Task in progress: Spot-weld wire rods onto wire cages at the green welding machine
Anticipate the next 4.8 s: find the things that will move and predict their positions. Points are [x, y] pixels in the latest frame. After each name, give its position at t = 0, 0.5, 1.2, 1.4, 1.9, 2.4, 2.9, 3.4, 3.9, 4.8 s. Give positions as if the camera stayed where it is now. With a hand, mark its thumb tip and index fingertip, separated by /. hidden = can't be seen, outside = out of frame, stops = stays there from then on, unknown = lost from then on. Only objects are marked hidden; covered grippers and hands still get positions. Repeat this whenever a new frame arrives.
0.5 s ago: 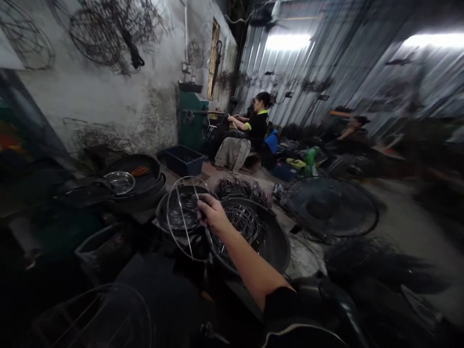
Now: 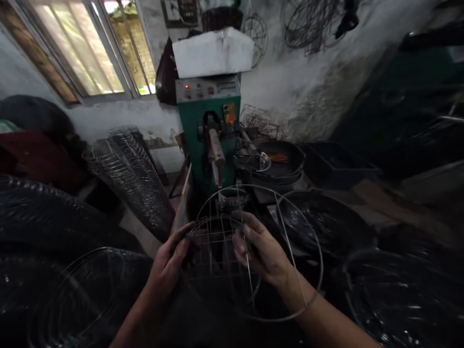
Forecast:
round wire grid cage: [218, 261] [223, 263] [220, 258] [219, 258] [206, 250] [206, 250] [216, 258] [218, 254] stops
wire ring with crossbars: [260, 251] [231, 269] [223, 260] [223, 260] [225, 268] [240, 270] [221, 262] [221, 258] stops
left hand: [187, 237]/[190, 223] [185, 238]/[188, 232] [181, 240]/[187, 235] [183, 244]/[188, 234] [176, 232]/[178, 227] [220, 247]/[223, 244] [182, 243]/[186, 236] [185, 235]/[187, 237] [184, 241]/[185, 240] [184, 249]/[186, 239]
right hand: [243, 225]/[232, 215] [237, 229]/[234, 226] [246, 223]/[243, 222] [245, 223]/[245, 225] [247, 216]/[238, 219] [234, 225]/[236, 229] [234, 215]/[234, 219] [235, 215]/[235, 220] [233, 216]/[228, 217] [233, 217]/[229, 217]

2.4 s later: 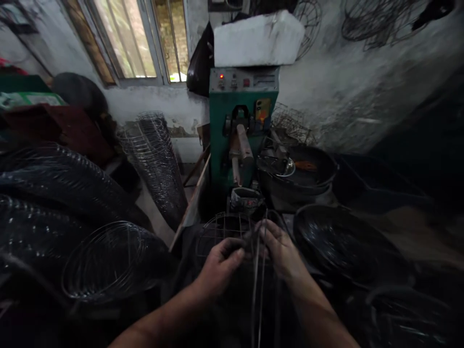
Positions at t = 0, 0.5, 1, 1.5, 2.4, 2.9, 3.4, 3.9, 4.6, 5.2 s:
round wire grid cage: [228, 246] [234, 257] stops
wire ring with crossbars: [261, 276] [236, 261] [236, 257] [237, 258] [238, 257] [237, 257] [237, 258] [246, 270] [251, 275] [263, 291]
left hand: [243, 248]/[243, 244] [200, 234]/[203, 228] [202, 227]/[203, 229] [202, 233]/[201, 231] [201, 240]/[202, 230] [196, 235]/[194, 239] [196, 234]/[194, 241] [196, 232]/[198, 242] [208, 247]/[210, 241] [231, 247]/[234, 242]
right hand: [261, 228]/[258, 233] [255, 217]/[253, 222] [255, 217]/[254, 222] [253, 218]/[246, 217] [253, 219]/[247, 218] [253, 219]/[248, 217] [252, 219]/[247, 218] [266, 221]/[262, 219] [279, 240]/[274, 234] [259, 232]/[249, 228]

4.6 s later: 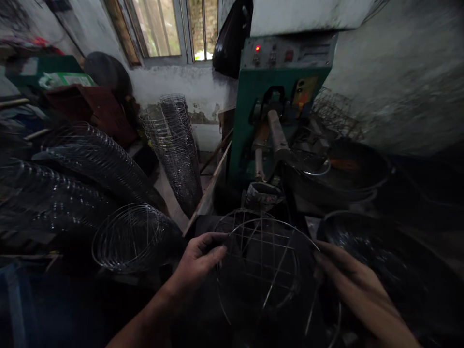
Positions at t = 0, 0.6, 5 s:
wire ring with crossbars: [276, 287] [294, 313] hidden
left hand: [228, 248]/[229, 239] [257, 254]/[258, 246] [213, 233]/[214, 222]
right hand: [314, 252]/[306, 243] [292, 241]/[278, 233] unknown

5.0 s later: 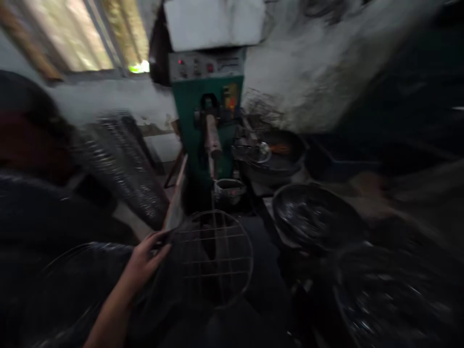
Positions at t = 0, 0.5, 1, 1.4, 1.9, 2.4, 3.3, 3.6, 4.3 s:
round wire grid cage: [212, 259] [216, 249] [216, 249] [216, 249] [214, 251] [213, 255] stops
wire ring with crossbars: hidden hidden [234, 247] [234, 272] [216, 256] stops

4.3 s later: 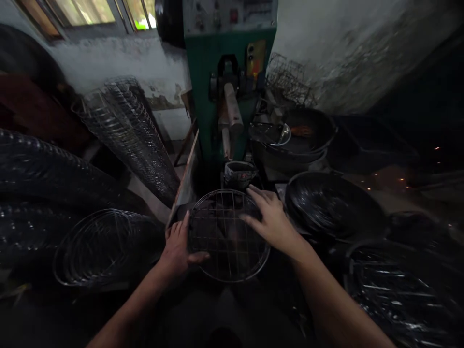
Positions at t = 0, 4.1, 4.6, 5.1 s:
round wire grid cage: [228, 235] hidden [223, 191] [226, 194]

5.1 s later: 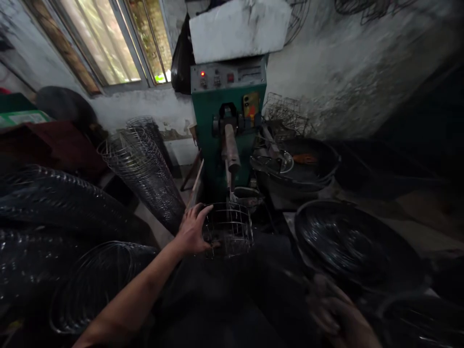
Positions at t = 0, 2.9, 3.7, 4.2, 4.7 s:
round wire grid cage: [227, 231] [237, 202] [236, 196] [235, 198] [230, 195]
bunch of short wire rods: [319, 295] [240, 207] [254, 228] [264, 229] [263, 226]
left hand: [216, 244]/[212, 207] [231, 212]/[224, 189] [230, 201]/[221, 181] [230, 198]/[220, 180] [218, 212]/[204, 187]
right hand: [321, 294]/[319, 300] [242, 208]/[235, 207] [250, 230]/[249, 231] [259, 233]/[261, 234] [269, 229]/[257, 226]

